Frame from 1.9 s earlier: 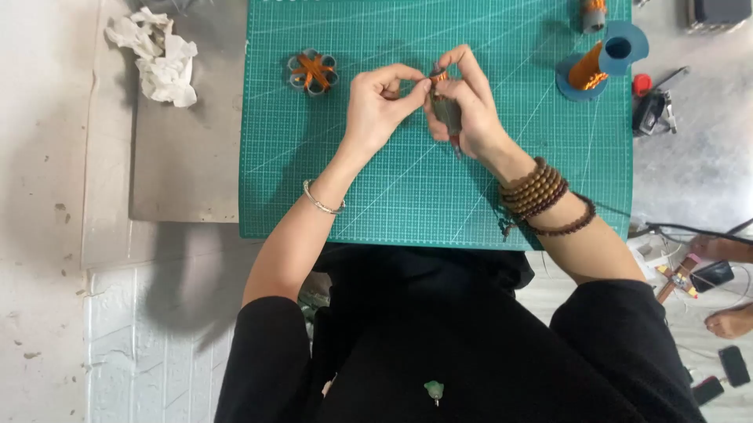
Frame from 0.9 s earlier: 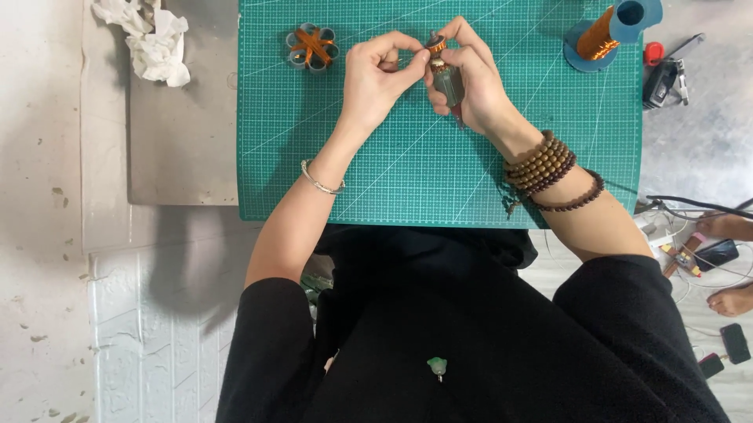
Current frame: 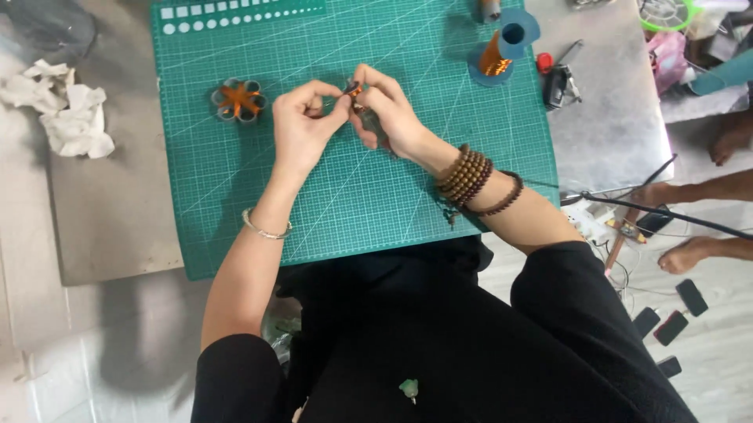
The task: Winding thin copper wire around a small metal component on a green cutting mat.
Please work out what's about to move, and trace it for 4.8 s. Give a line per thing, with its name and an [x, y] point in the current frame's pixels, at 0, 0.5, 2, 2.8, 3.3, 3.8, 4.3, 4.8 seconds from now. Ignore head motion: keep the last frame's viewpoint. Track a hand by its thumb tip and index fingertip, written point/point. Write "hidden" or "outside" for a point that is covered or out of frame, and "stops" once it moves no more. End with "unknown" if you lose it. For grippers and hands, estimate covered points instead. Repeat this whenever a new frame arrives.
left hand: [348, 96]/[344, 103] [344, 98]/[341, 102] [340, 93]/[335, 106] [340, 92]/[336, 101] [336, 91]/[329, 102] [338, 93]/[331, 106] [336, 90]/[332, 100] [333, 90]/[328, 102]
right hand: [354, 97]/[356, 99] [352, 101]/[347, 89] [348, 98]/[358, 88] [353, 87]/[358, 91] [343, 97]/[328, 92] [352, 98]/[343, 107] [341, 101]/[353, 90] [345, 92]/[338, 94]

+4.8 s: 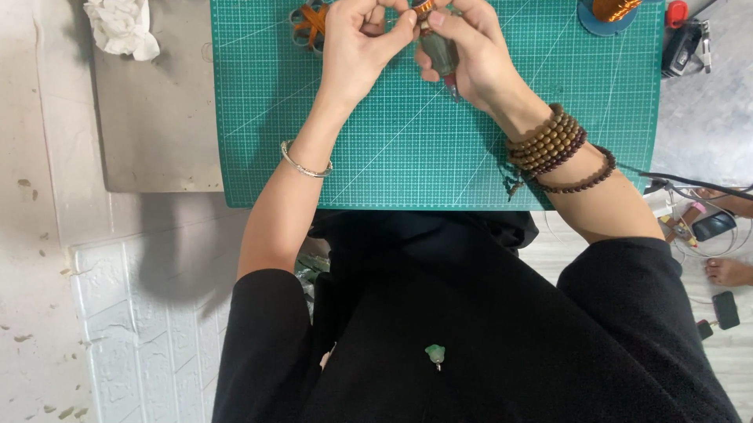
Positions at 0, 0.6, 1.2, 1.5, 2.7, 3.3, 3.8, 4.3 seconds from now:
left hand: [412, 10]/[403, 25] [420, 20]/[412, 27] [413, 10]/[384, 36] [415, 14]/[398, 31] [419, 19]/[410, 27] [423, 21]/[416, 34] stops
right hand: [428, 15]/[418, 17] [440, 25]/[428, 43] [430, 11]/[415, 28] [424, 23]/[419, 39] [437, 19]/[424, 23] [440, 17]/[441, 17] [436, 21]/[436, 28] [436, 25]/[425, 38]

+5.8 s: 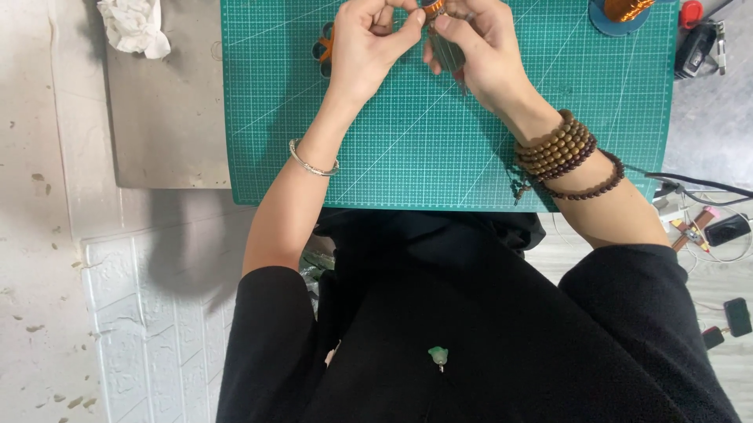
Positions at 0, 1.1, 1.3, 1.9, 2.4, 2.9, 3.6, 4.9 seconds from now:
small metal motor armature with copper windings: [446, 46] [454, 56] [456, 58] [458, 58] [453, 66] [446, 50] [455, 52] [452, 59]
left hand: [418, 12]/[412, 21] [427, 20]/[386, 43] [429, 21]/[412, 39] [433, 22]/[390, 44] [432, 34]/[439, 52] [428, 14]/[385, 45] [428, 21]/[376, 49] [432, 25]/[382, 49]
right hand: [437, 16]/[422, 17] [449, 22]/[426, 33] [453, 25]/[440, 47] [458, 4]/[420, 47] [457, 5]/[422, 53] [439, 20]/[431, 28] [452, 22]/[432, 25] [447, 33]/[432, 42]

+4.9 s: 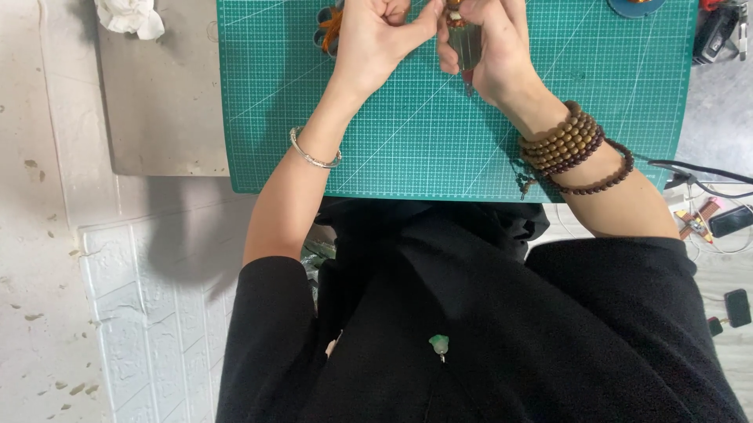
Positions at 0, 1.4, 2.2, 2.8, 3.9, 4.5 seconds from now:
left hand: [441, 3]/[387, 29] outside/[382, 23] outside/[384, 28] outside/[427, 3] outside/[423, 12] outside/[390, 23]
right hand: [457, 12]/[440, 21] outside/[444, 14] [455, 5]/[438, 19] [447, 1]/[433, 20] outside/[441, 13] outside/[430, 12]

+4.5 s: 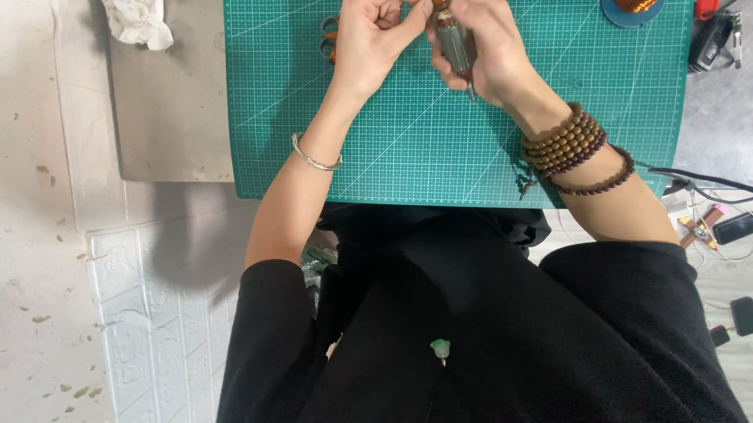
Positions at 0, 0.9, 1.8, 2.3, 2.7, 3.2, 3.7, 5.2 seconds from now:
left hand: [426, 1]/[390, 33] outside/[394, 26] [431, 5]/[390, 29] [436, 9]/[394, 32] [441, 13]/[403, 32] [442, 13]/[396, 37] [436, 10]/[427, 29] [440, 15]/[407, 36]
right hand: [449, 3]/[428, 22] outside/[433, 13] [451, 11]/[439, 16] [454, 13]/[443, 18] [454, 15]/[441, 31] [449, 23]/[444, 29] [437, 23]/[424, 13] [452, 11]/[443, 30]

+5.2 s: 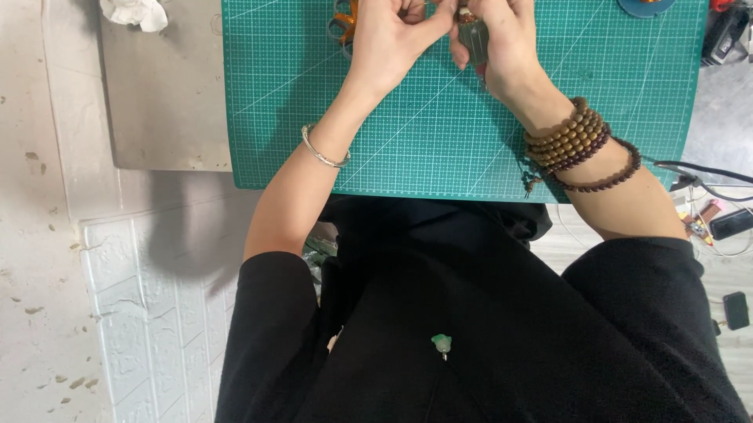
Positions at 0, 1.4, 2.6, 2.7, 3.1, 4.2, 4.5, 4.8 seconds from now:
left hand: outside/[416, 22] outside/[404, 17] [445, 6]/[412, 23] [449, 4]/[404, 27] outside/[402, 29] outside/[405, 26] [434, 2]/[400, 21] [449, 1]/[411, 25]
right hand: outside/[454, 16] outside/[452, 21] outside/[455, 39] [460, 3]/[452, 34] [462, 8]/[438, 3] [468, 4]/[454, 36] outside/[448, 11] outside/[459, 27]

